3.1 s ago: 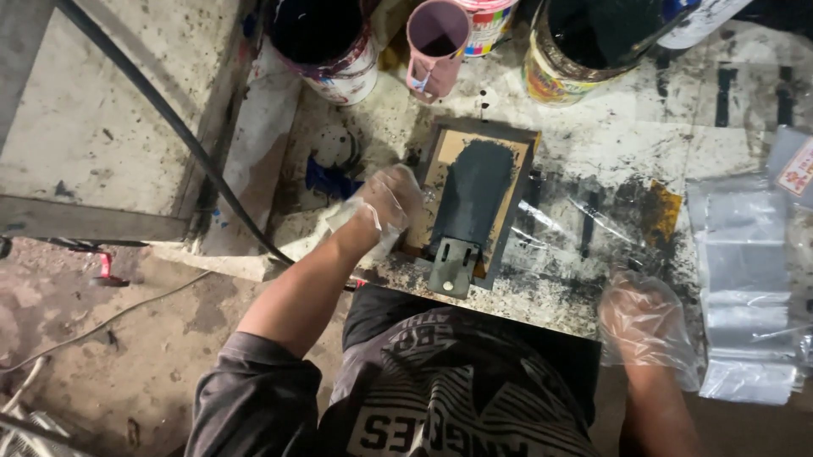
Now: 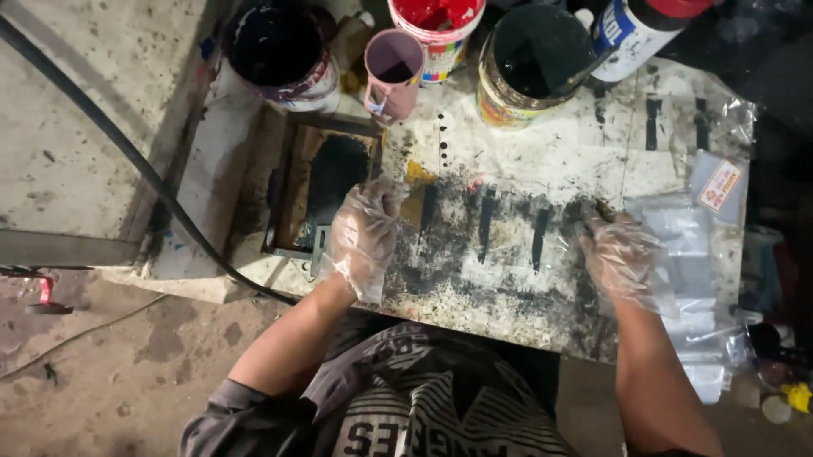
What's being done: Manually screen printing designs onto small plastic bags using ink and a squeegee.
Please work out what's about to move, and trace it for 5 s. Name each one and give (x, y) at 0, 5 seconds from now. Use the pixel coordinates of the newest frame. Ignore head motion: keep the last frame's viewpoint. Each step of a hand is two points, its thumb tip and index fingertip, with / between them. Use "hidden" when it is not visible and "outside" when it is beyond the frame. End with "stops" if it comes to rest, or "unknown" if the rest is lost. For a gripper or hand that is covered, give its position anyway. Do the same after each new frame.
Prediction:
clear plastic bag: (508, 231) (666, 123)
small dark squeegee: (597, 218) (672, 328)
left hand: (396, 192)/(397, 207) (609, 216)/(609, 204)
right hand: (604, 203)/(591, 231) (655, 324)/(653, 324)

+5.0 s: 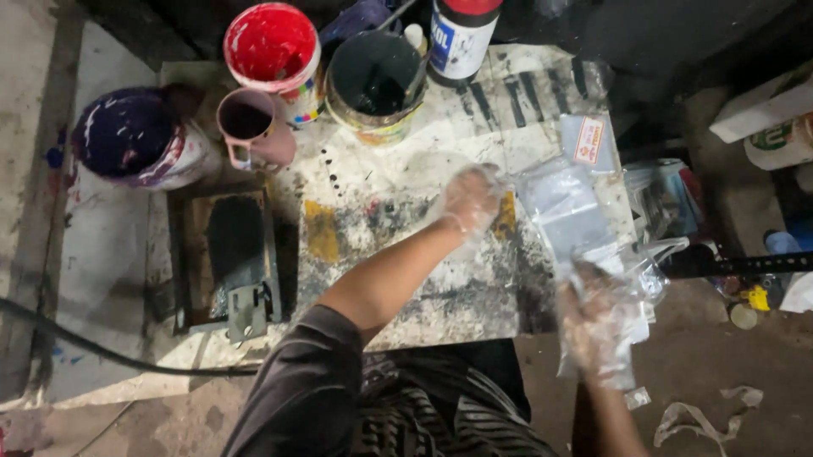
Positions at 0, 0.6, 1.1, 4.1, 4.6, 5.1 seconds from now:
clear plastic bag: (578, 248) (591, 241) (586, 239) (410, 253) (426, 251) (424, 250)
small dark squeegee: (578, 279) (587, 271) (589, 269) (507, 248) (489, 260) (486, 258)
left hand: (502, 193)/(500, 182) (531, 161)/(543, 175) (512, 168)/(506, 183) (300, 288)/(303, 244) (332, 242)/(321, 246) (340, 285)/(339, 280)
right hand: (562, 280)/(563, 281) (573, 277)/(578, 272) (580, 277)/(582, 259) (512, 255)/(497, 239) (505, 265)/(474, 248) (500, 258)/(470, 247)

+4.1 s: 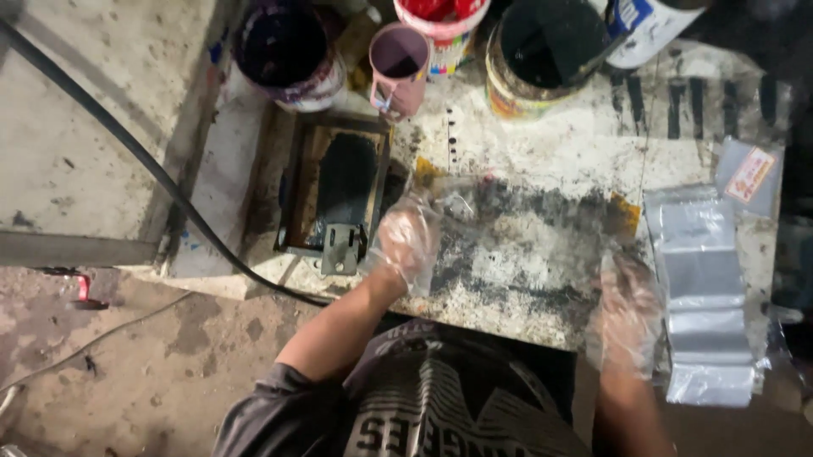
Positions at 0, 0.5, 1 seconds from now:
small dark squeegee: (619, 264) (598, 270) (597, 268)
left hand: (410, 242)/(423, 199) (420, 202)/(409, 203) (420, 246)/(418, 242)
right hand: (620, 273)/(612, 252) (615, 281)/(587, 253) (612, 272)/(585, 251)

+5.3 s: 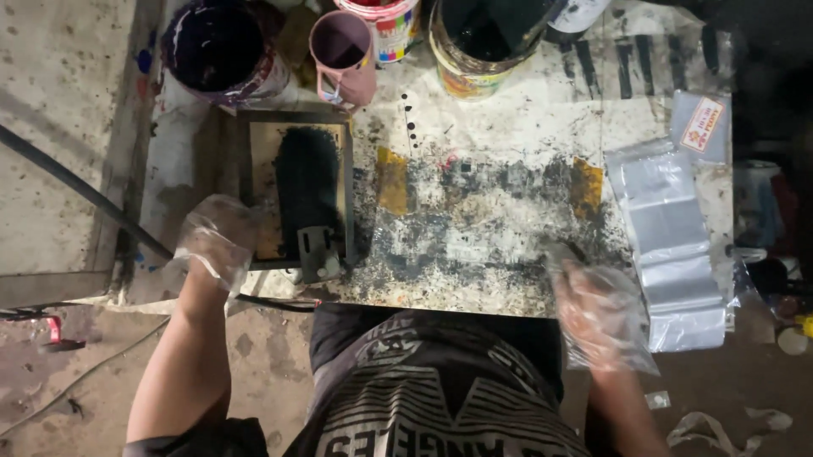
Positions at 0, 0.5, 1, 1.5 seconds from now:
wooden screen printing frame: (297, 190) (400, 204) (505, 199) (510, 192)
small dark squeegee: (569, 253) (568, 255) (598, 285) (599, 287)
left hand: (239, 266)/(236, 258) (340, 227)/(345, 200) (419, 198)/(432, 193) (434, 201)/(432, 195)
right hand: (559, 248)/(556, 258) (590, 275)/(562, 248) (622, 308)/(599, 271) (608, 300)/(602, 277)

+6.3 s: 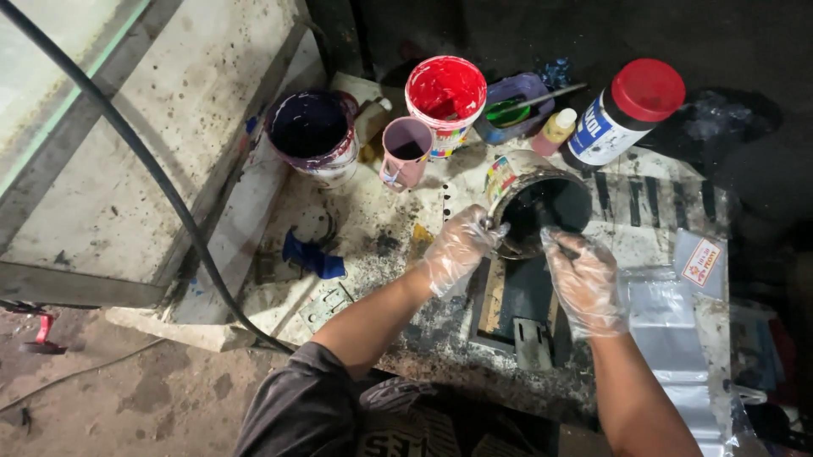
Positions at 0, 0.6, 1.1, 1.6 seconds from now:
left hand: (474, 233)/(486, 216) (505, 237)/(492, 233) (504, 241)/(492, 237) (500, 234)/(493, 218)
right hand: (541, 247)/(544, 241) (540, 247)/(546, 241) (572, 254)/(572, 251) (588, 260)/(552, 240)

